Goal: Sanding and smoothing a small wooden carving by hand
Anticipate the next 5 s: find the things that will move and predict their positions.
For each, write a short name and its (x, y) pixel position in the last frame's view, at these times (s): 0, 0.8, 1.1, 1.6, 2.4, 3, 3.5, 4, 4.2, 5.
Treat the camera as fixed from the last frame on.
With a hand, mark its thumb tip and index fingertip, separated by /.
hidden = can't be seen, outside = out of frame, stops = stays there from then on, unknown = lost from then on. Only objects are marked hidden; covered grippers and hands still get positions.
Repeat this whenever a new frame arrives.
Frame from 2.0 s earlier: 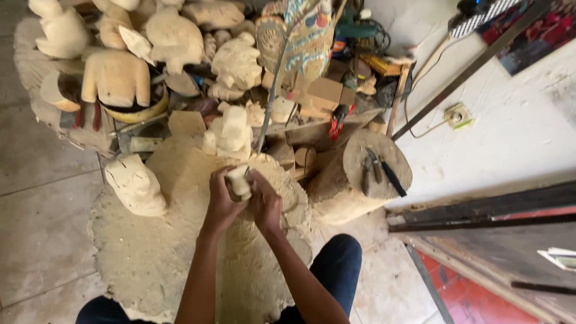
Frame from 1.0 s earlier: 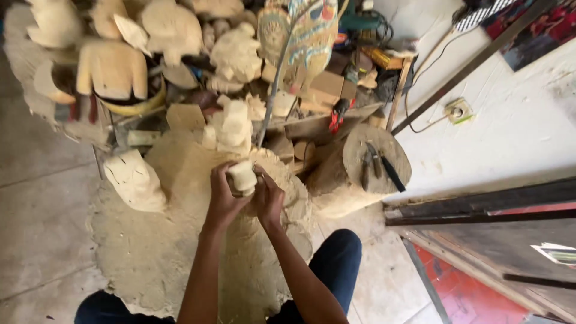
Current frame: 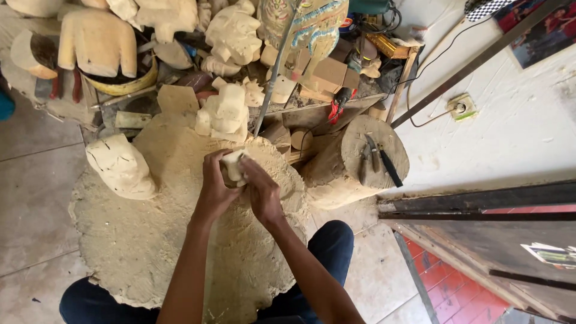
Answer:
small pale wooden figure carving: (233, 168) (236, 170) (236, 170) (237, 173) (226, 181) stops
small piece of sandpaper: (242, 160) (261, 155) (251, 160) (253, 165) (244, 169) (234, 172) (246, 163) (248, 163) (246, 161) (272, 164)
left hand: (247, 188)/(231, 153) (247, 190)/(229, 155) (247, 188)/(229, 155) (246, 189)/(226, 154) (229, 207)/(218, 167) (220, 158)/(214, 158) (214, 159)/(212, 161) (215, 159)/(212, 162) (215, 159)/(213, 162) (201, 207)/(196, 164)
right hand: (245, 174)/(238, 164) (263, 163)/(257, 155) (255, 169)/(248, 158) (257, 174)/(249, 167) (243, 181)/(237, 168) (231, 187)/(227, 170) (250, 176)/(244, 163) (252, 172)/(243, 163) (246, 171)/(240, 160) (280, 164)/(273, 158)

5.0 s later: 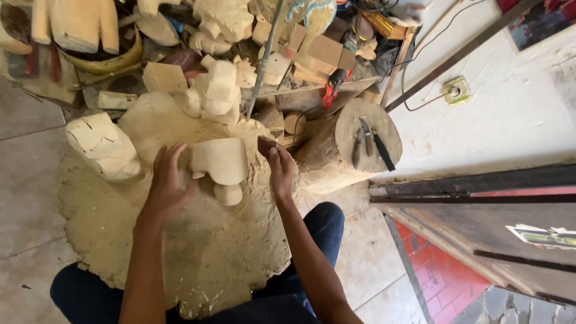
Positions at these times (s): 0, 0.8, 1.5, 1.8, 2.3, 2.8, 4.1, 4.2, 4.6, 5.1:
small pale wooden figure carving: (221, 164) (225, 154) (227, 147) (225, 147) (226, 146) (226, 144) (226, 157) (224, 156) (223, 157) (228, 156)
small piece of sandpaper: (265, 146) (239, 142) (240, 144) (232, 144) (233, 142) (235, 144) (240, 146) (237, 147) (238, 147) (249, 148)
left hand: (192, 190)/(185, 145) (236, 172)/(222, 132) (239, 163)/(223, 127) (238, 155)/(226, 126) (238, 162)/(227, 125) (238, 163)/(226, 126) (238, 167)/(227, 128) (235, 168)/(225, 128) (241, 164)/(222, 127) (241, 163)/(228, 128)
right hand: (274, 146)/(266, 139) (240, 150)/(234, 140) (243, 155)/(237, 145) (234, 159)/(227, 150) (237, 158)/(229, 152) (239, 156)/(231, 148) (240, 151)/(235, 140) (239, 156)/(234, 146) (240, 157)/(235, 150) (250, 150)/(246, 145)

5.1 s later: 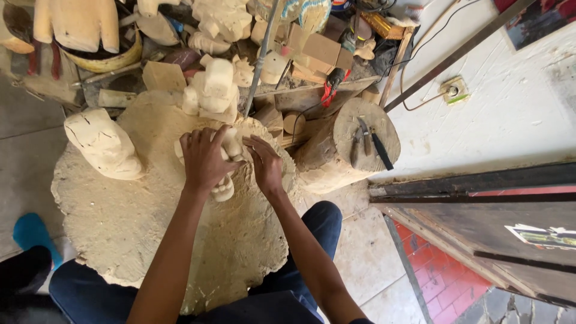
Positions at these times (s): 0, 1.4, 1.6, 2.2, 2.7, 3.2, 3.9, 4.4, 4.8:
small pale wooden figure carving: (227, 154) (227, 157) (228, 154) (221, 161) (224, 158) (224, 161) (225, 162) (206, 170) (215, 162)
small piece of sandpaper: (248, 146) (242, 144) (241, 140) (240, 156) (226, 153) (239, 158) (259, 150) (212, 153) (214, 162)
left hand: (240, 161)/(227, 126) (228, 148)/(217, 144) (226, 141)/(213, 137) (203, 140)/(200, 139) (215, 136)/(209, 138) (214, 138)/(208, 139) (214, 144)/(204, 138) (210, 187)/(171, 142) (220, 191)/(201, 143)
right hand: (249, 148)/(244, 142) (248, 151)/(240, 134) (245, 150)/(239, 134) (241, 162)/(235, 146) (227, 165)/(219, 155) (237, 171)/(227, 158) (257, 152)/(253, 140) (208, 159)/(204, 149) (215, 178)/(206, 169)

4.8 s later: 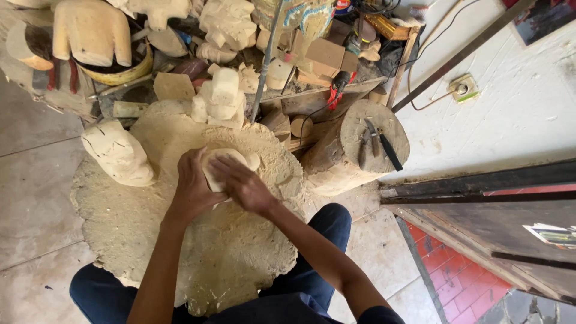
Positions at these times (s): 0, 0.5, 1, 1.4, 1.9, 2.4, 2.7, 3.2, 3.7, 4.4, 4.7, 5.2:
small pale wooden figure carving: (220, 167) (220, 169) (221, 172) (216, 170) (224, 166) (221, 163) (223, 164) (225, 167) (220, 157) (217, 154) (218, 155) (222, 155)
small piece of sandpaper: (219, 167) (225, 165) (243, 155) (234, 160) (230, 159) (234, 152) (230, 151) (223, 153) (229, 159) (257, 146) (234, 151) (227, 160)
left hand: (226, 196)/(207, 149) (242, 196)/(205, 150) (228, 176)/(192, 151) (231, 184)/(189, 153) (240, 170)/(210, 146) (237, 177)/(214, 153) (241, 181)/(214, 154) (242, 180)/(214, 152) (235, 176)/(203, 144) (227, 176)/(189, 133) (235, 183)/(202, 130) (232, 185)/(203, 134)
right hand: (220, 183)/(211, 174) (220, 180)/(215, 168) (244, 162)/(237, 149) (235, 166)/(228, 155) (230, 168)/(222, 158) (230, 161)/(226, 148) (231, 155)/(224, 146) (223, 170)/(212, 152) (227, 174)/(221, 158) (257, 151)/(251, 139) (226, 166)/(221, 150) (219, 176)/(214, 159)

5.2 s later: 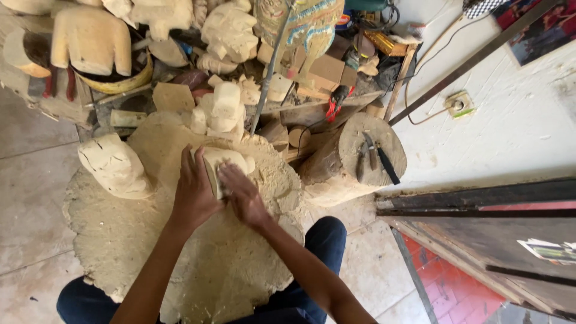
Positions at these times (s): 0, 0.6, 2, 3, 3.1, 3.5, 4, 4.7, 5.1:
small pale wooden figure carving: (221, 168) (219, 175) (219, 164) (223, 167) (232, 159) (225, 165) (217, 162) (219, 161) (222, 157)
small piece of sandpaper: (226, 174) (258, 169) (233, 155) (241, 160) (226, 169) (242, 160) (238, 156) (241, 153) (227, 167)
left hand: (231, 198)/(203, 147) (232, 199)/(193, 155) (222, 186)/(216, 142) (209, 150)/(207, 151) (209, 150)/(208, 151) (205, 147)/(204, 147) (200, 147)/(199, 149) (195, 151)/(195, 150) (200, 149)/(198, 150)
right hand: (218, 189)/(213, 172) (259, 176)/(254, 163) (235, 173)/(224, 156) (234, 168)/(232, 150) (222, 193)/(214, 173) (237, 172)/(231, 152) (232, 173)/(222, 146) (239, 169)/(229, 147) (218, 187)/(207, 168)

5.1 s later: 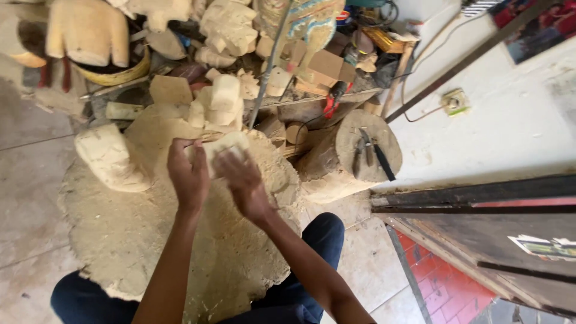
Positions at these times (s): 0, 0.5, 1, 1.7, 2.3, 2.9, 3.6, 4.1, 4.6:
small pale wooden figure carving: (221, 151) (224, 155) (223, 149) (227, 152) (219, 154) (224, 153) (233, 156) (223, 159) (223, 160)
small piece of sandpaper: (226, 161) (228, 158) (220, 165) (226, 169) (241, 149) (245, 150) (266, 154) (248, 154) (245, 151)
left hand: (199, 143)/(197, 144) (202, 145)/(200, 148) (193, 144)/(195, 147) (199, 146)/(202, 149) (201, 141)/(202, 146) (215, 142)/(213, 146) (213, 143)/(211, 146) (201, 151)/(203, 153) (213, 147)/(210, 142)
right hand: (217, 181)/(206, 162) (221, 175)/(210, 157) (218, 184)/(206, 167) (218, 193)/(211, 174) (238, 166)/(228, 147) (242, 164)/(232, 146) (264, 161)/(260, 145) (247, 169)/(237, 151) (243, 162)/(237, 143)

